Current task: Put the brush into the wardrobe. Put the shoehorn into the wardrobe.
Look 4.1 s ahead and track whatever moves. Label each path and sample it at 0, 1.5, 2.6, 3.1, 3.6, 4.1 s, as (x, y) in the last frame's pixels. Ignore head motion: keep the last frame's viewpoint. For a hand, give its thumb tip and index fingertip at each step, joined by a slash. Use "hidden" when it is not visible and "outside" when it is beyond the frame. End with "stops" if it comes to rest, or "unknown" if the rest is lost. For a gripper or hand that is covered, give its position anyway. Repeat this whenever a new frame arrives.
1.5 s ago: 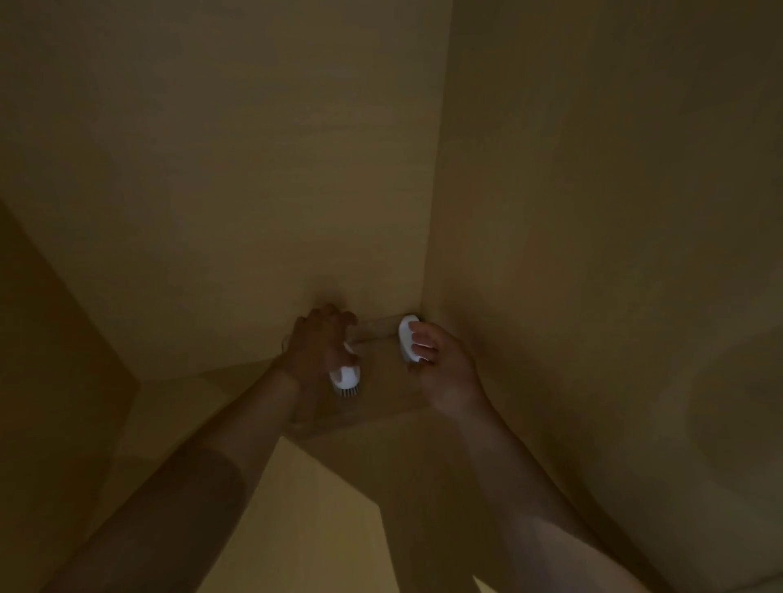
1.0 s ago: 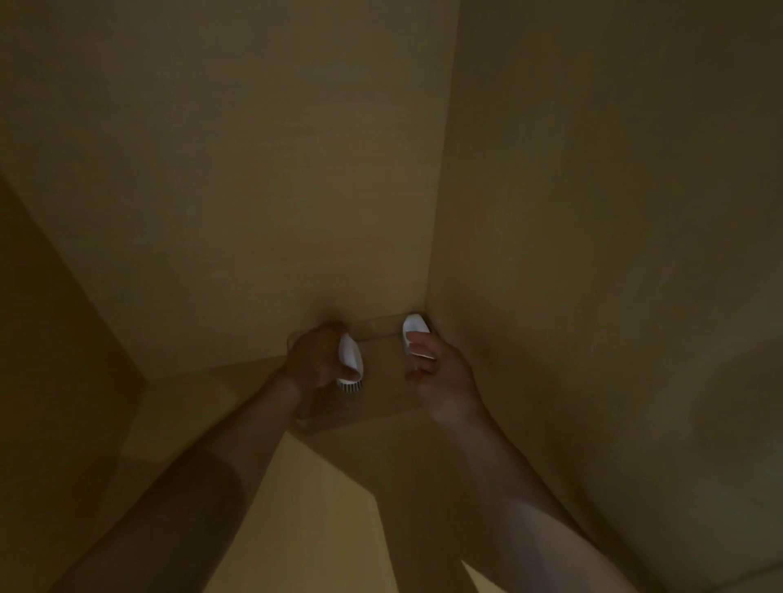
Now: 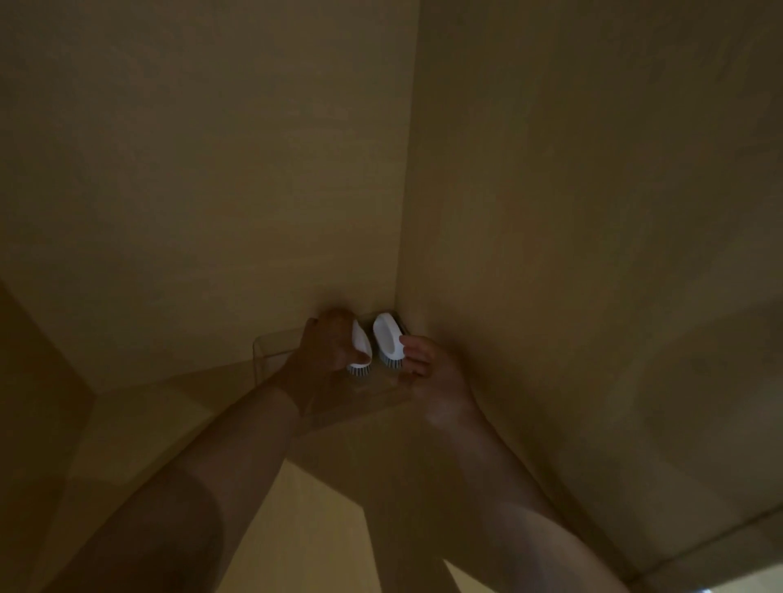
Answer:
white scrub brush: (360, 347) (382, 421) hidden hidden hidden hidden
white scrub brush: (389, 337) (423, 411) hidden hidden hidden hidden
left hand: (372, 358)/(351, 315) (275, 531)/(212, 469) unknown
right hand: (404, 380)/(404, 345) (313, 525)/(312, 453) unknown

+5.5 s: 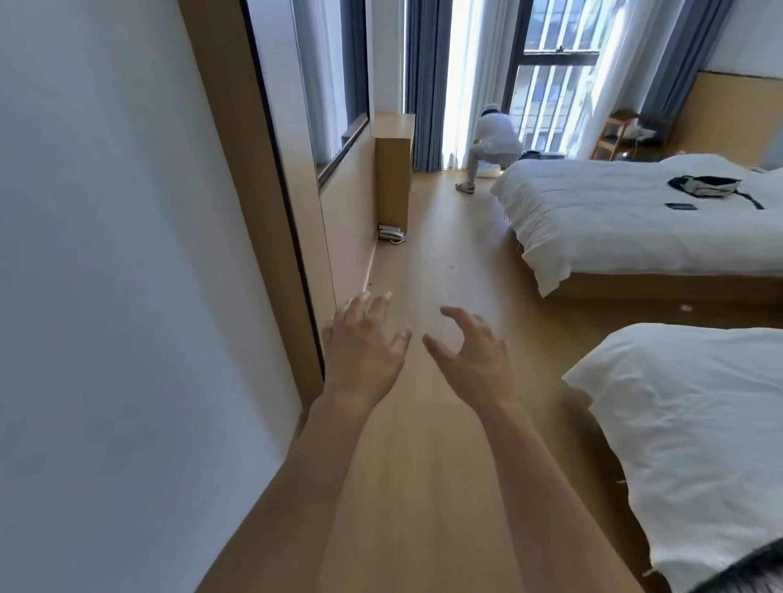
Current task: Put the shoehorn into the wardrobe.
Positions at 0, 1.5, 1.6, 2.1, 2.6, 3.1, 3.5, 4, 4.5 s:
left hand: (407, 325)/(387, 289) (546, 165)/(545, 152) (558, 165)/(557, 152) (623, 156)/(627, 146) (688, 159)/(697, 152) (767, 157)/(774, 150) outside outside outside
right hand: (424, 337)/(439, 310) (555, 167)/(569, 160) (568, 168)/(581, 162) (636, 161)/(653, 158) (697, 169)/(719, 167) (782, 163)/outside outside outside outside

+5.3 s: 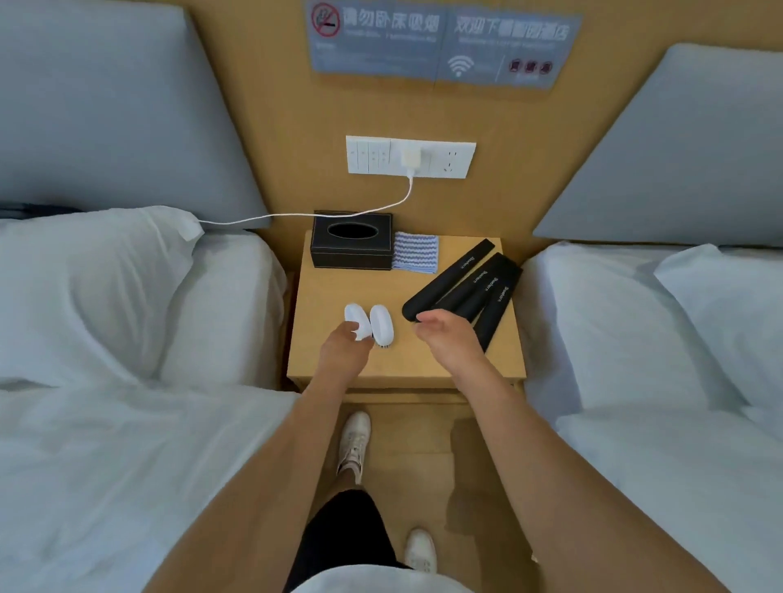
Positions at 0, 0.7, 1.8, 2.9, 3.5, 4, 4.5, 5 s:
white scrub brush: (357, 320) (359, 320) (750, 252) hidden hidden hidden hidden hidden
white scrub brush: (382, 325) (379, 323) outside hidden hidden hidden hidden hidden
left hand: (369, 337)/(356, 322) (359, 310)/(360, 310) outside unknown
right hand: (415, 323)/(415, 313) (380, 315)/(383, 318) outside unknown

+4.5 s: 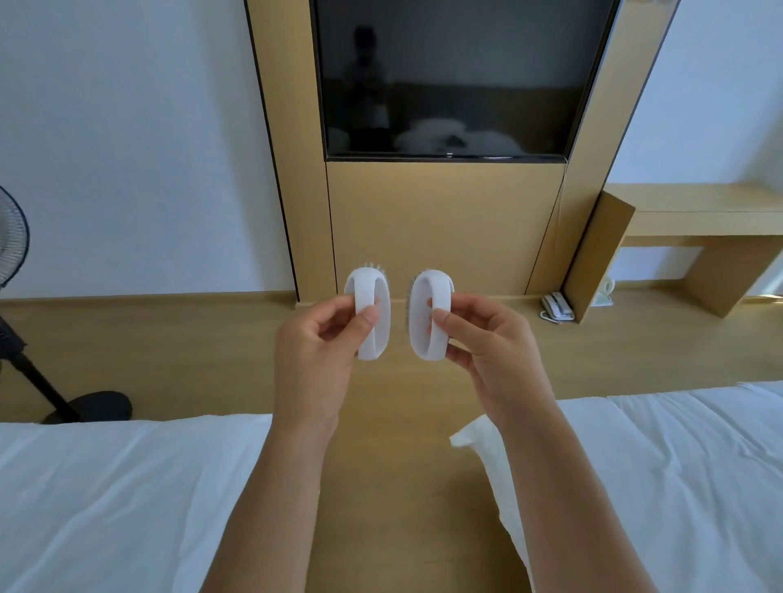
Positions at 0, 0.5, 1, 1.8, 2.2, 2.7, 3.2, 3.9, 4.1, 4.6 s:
white scrub brush: (368, 313) (305, 206) (308, 174) (251, 146) (185, 131) (116, 129) (66, 121) outside outside outside
white scrub brush: (429, 314) (359, 219) (338, 181) (272, 150) (204, 134) (132, 132) (84, 124) outside outside outside
left hand: (375, 307)/(377, 293) (308, 202)/(309, 196) (310, 168)/(311, 170) (252, 143)/(253, 143) (186, 129)/(187, 129) (116, 127)/(117, 124) (66, 119)/(65, 117) outside outside outside
right hand: (437, 315)/(433, 303) (364, 218)/(364, 214) (342, 181)/(338, 178) (276, 151)/(271, 145) (208, 134)/(204, 131) (135, 133)/(131, 129) (88, 126)/(82, 121) outside outside outside

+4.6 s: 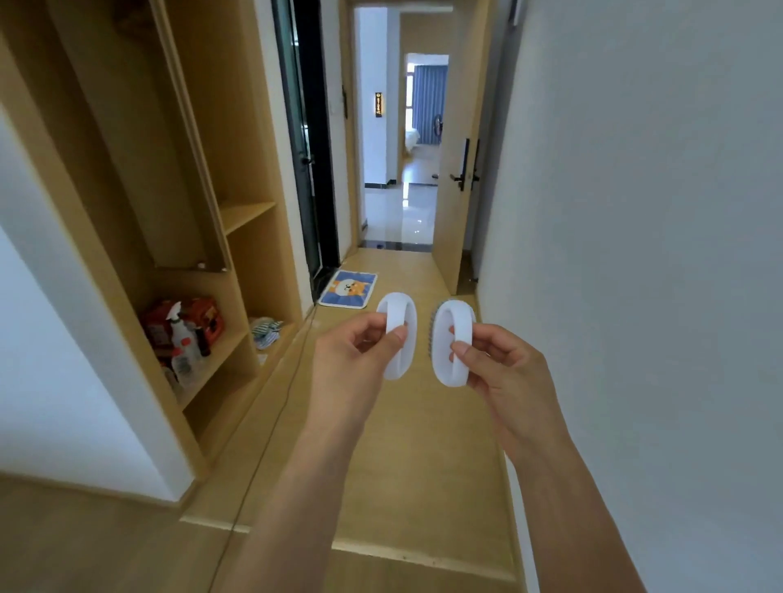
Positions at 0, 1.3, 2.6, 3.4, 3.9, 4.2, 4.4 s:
white scrub brush: (396, 335) (356, 195) (270, 171) (217, 176) (194, 182) (188, 191) (187, 198)
white scrub brush: (451, 344) (372, 193) (287, 165) (231, 168) (204, 181) (198, 186) (198, 191)
left hand: (402, 327)/(407, 320) (357, 187)/(358, 185) (270, 164)/(267, 163) (218, 172)/(209, 170) (193, 177)/(186, 178) (186, 185)/(184, 189) (185, 192)/(182, 197)
right hand: (457, 348)/(455, 326) (375, 195)/(373, 190) (286, 169)/(284, 164) (228, 171)/(224, 165) (203, 179)/(196, 179) (195, 184)/(189, 184) (195, 190)/(191, 189)

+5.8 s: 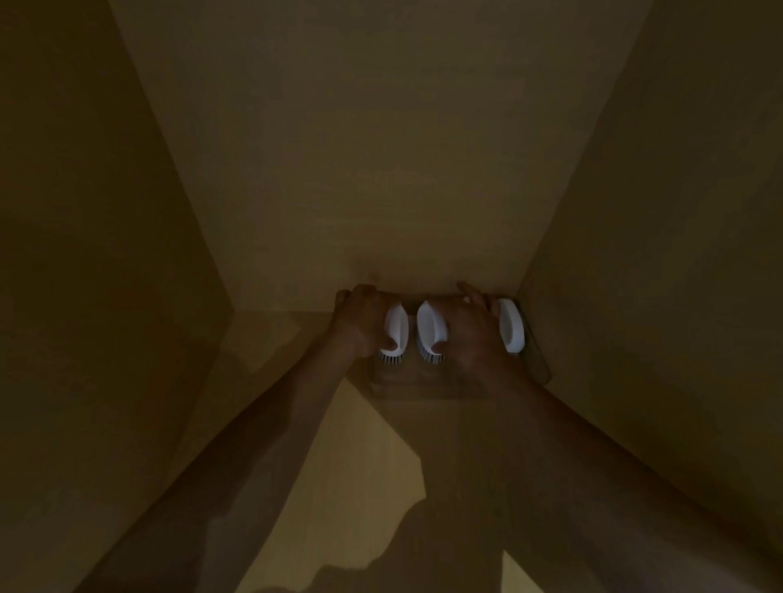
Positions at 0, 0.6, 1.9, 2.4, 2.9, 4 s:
left hand: (397, 342)/(395, 296) (400, 338)/(397, 291) (400, 317)/(398, 276) (359, 361)/(358, 302) outside unknown
right hand: (430, 341)/(430, 297) (430, 338)/(431, 294) (481, 343)/(478, 311) (442, 371)/(442, 334) outside unknown

